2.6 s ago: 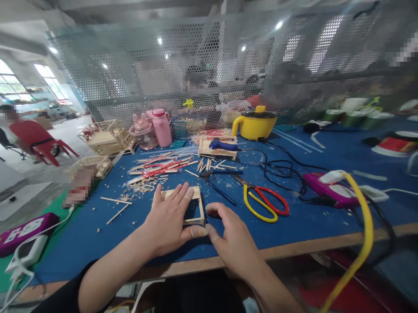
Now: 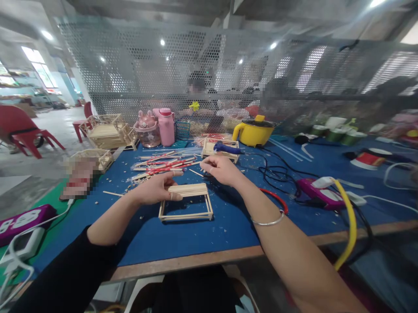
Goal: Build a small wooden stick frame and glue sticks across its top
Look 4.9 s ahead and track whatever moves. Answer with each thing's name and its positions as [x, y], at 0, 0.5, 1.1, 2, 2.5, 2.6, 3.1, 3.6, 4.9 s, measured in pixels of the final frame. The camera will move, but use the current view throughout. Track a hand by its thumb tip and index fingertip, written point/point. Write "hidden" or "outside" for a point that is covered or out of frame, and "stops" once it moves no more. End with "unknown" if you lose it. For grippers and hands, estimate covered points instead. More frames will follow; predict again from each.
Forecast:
wooden stick frame with partial slats: [186, 202] [190, 200] [192, 171] [182, 204] [175, 216] [178, 211] [188, 206] [187, 193] [189, 196]
left hand: [183, 198]/[184, 174] [182, 190]/[186, 178] [187, 175]/[181, 156] [189, 187]/[180, 170] [183, 182]/[183, 173] [174, 169]/[172, 164] [171, 176]/[169, 197] [169, 168]/[173, 179] [173, 187]/[170, 182]
right hand: [200, 164]/[201, 168] [197, 163]/[195, 166] [202, 154]/[203, 155] [188, 181]/[198, 185] [194, 203]/[203, 206] [197, 196]/[205, 200] [191, 186]/[189, 177] [189, 190]/[188, 178] [197, 175]/[208, 184]

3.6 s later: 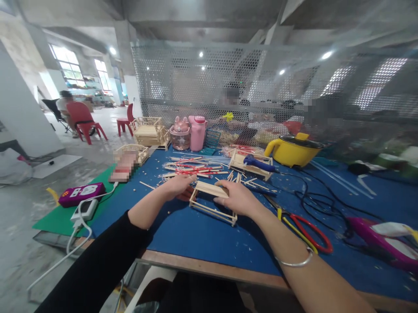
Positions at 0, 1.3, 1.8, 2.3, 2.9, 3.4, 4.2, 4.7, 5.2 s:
wooden stick frame with partial slats: [214, 202] [216, 205] [200, 196] [214, 209] stops
left hand: [200, 174]/[201, 184] [202, 193]/[197, 187] [188, 175]/[190, 170] [189, 197]/[199, 179] [165, 164]/[166, 158] [175, 170]/[177, 166] [187, 173]/[185, 167] unknown
right hand: [215, 199]/[215, 187] [227, 186]/[236, 198] [221, 189]/[227, 199] [224, 192]/[234, 199] [241, 169]/[239, 176] [253, 186]/[256, 190] [251, 183]/[250, 185] [236, 172]/[234, 169] [234, 170]/[231, 167]

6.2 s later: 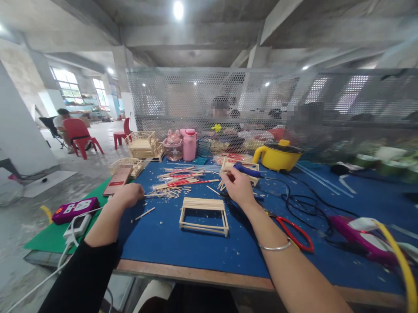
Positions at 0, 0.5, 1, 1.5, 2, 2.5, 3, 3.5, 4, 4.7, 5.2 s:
thin wooden stick: [149, 196] [190, 184] [200, 207] [203, 211] [202, 216] [203, 215] stops
left hand: [144, 194]/[143, 196] [177, 188]/[179, 184] [178, 195]/[176, 192] [186, 204]/[179, 199] [188, 205]/[180, 199] [188, 204]/[180, 198] [187, 200]/[179, 198] [189, 201]/[177, 200] [188, 202]/[177, 200] [181, 229]/[171, 199] [184, 230]/[176, 199]
right hand: [222, 174]/[219, 172] [206, 188]/[201, 185] [225, 207]/[223, 211] [223, 209]/[221, 213] [233, 208]/[230, 204] [218, 219]/[219, 218] [218, 212]/[219, 218] [220, 214]/[224, 210] [220, 215]/[225, 208] [226, 208]/[231, 215] [229, 209]/[233, 221]

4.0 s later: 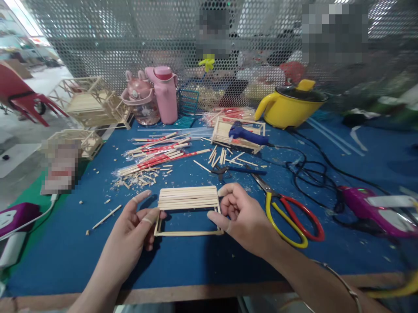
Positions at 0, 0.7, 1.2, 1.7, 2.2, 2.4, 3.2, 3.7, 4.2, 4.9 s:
left hand: [163, 205]/[152, 192] [157, 241]/[134, 205] [162, 239]/[142, 204] [166, 243]/[149, 206] [158, 231]/[136, 199] [157, 212]/[133, 187] [168, 217]/[145, 189] [162, 214]/[145, 191] [160, 211]/[146, 194] [164, 217]/[145, 194]
right hand: [212, 212]/[219, 200] [221, 203]/[227, 210] [224, 202]/[229, 218] [219, 205]/[228, 217] [217, 203]/[229, 218] [216, 203]/[226, 216] [216, 205]/[225, 218] [215, 205]/[225, 218] [216, 203]/[227, 218] [217, 205]/[229, 217]

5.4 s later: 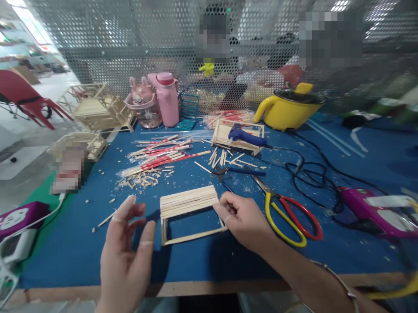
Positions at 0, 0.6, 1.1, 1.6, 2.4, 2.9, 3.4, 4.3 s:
blue hot glue gun: [248, 137] [248, 137] [248, 137] [239, 135] [241, 134] [264, 139] [273, 209] [283, 204]
thin wooden stick: [190, 209] [198, 206] [199, 206] [198, 206] [201, 206] [135, 208] [141, 234] [153, 254]
left hand: [158, 225]/[142, 197] [212, 245]/[191, 201] [209, 241]/[193, 200] [219, 247]/[192, 200] [189, 208]/[191, 213] [137, 221]/[140, 210] [139, 242]/[142, 234] [145, 260]/[153, 247]
right hand: [215, 203]/[227, 216] [231, 195]/[233, 208] [253, 187]/[241, 199] [235, 149]/[239, 131] [239, 139]/[236, 131] [268, 141]/[260, 148] [271, 219]/[254, 200] [277, 215]/[260, 198]

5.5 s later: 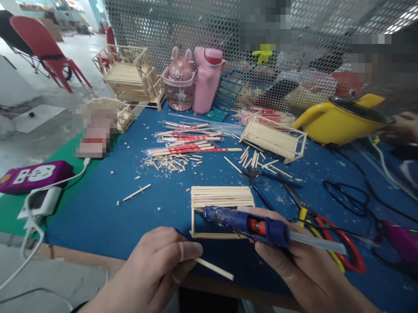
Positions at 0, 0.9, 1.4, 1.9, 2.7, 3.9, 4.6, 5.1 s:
blue hot glue gun: [251, 225] [305, 137] [292, 142] stops
thin wooden stick: [209, 266] hidden hidden [250, 241] [226, 212] stops
right hand: [250, 241]/[236, 210] [302, 139]/[300, 129] [291, 217]/[275, 198] [288, 248]/[275, 240] [261, 217]/[260, 218] [270, 206]/[262, 198] [284, 198]/[280, 191] [303, 192]/[295, 184]

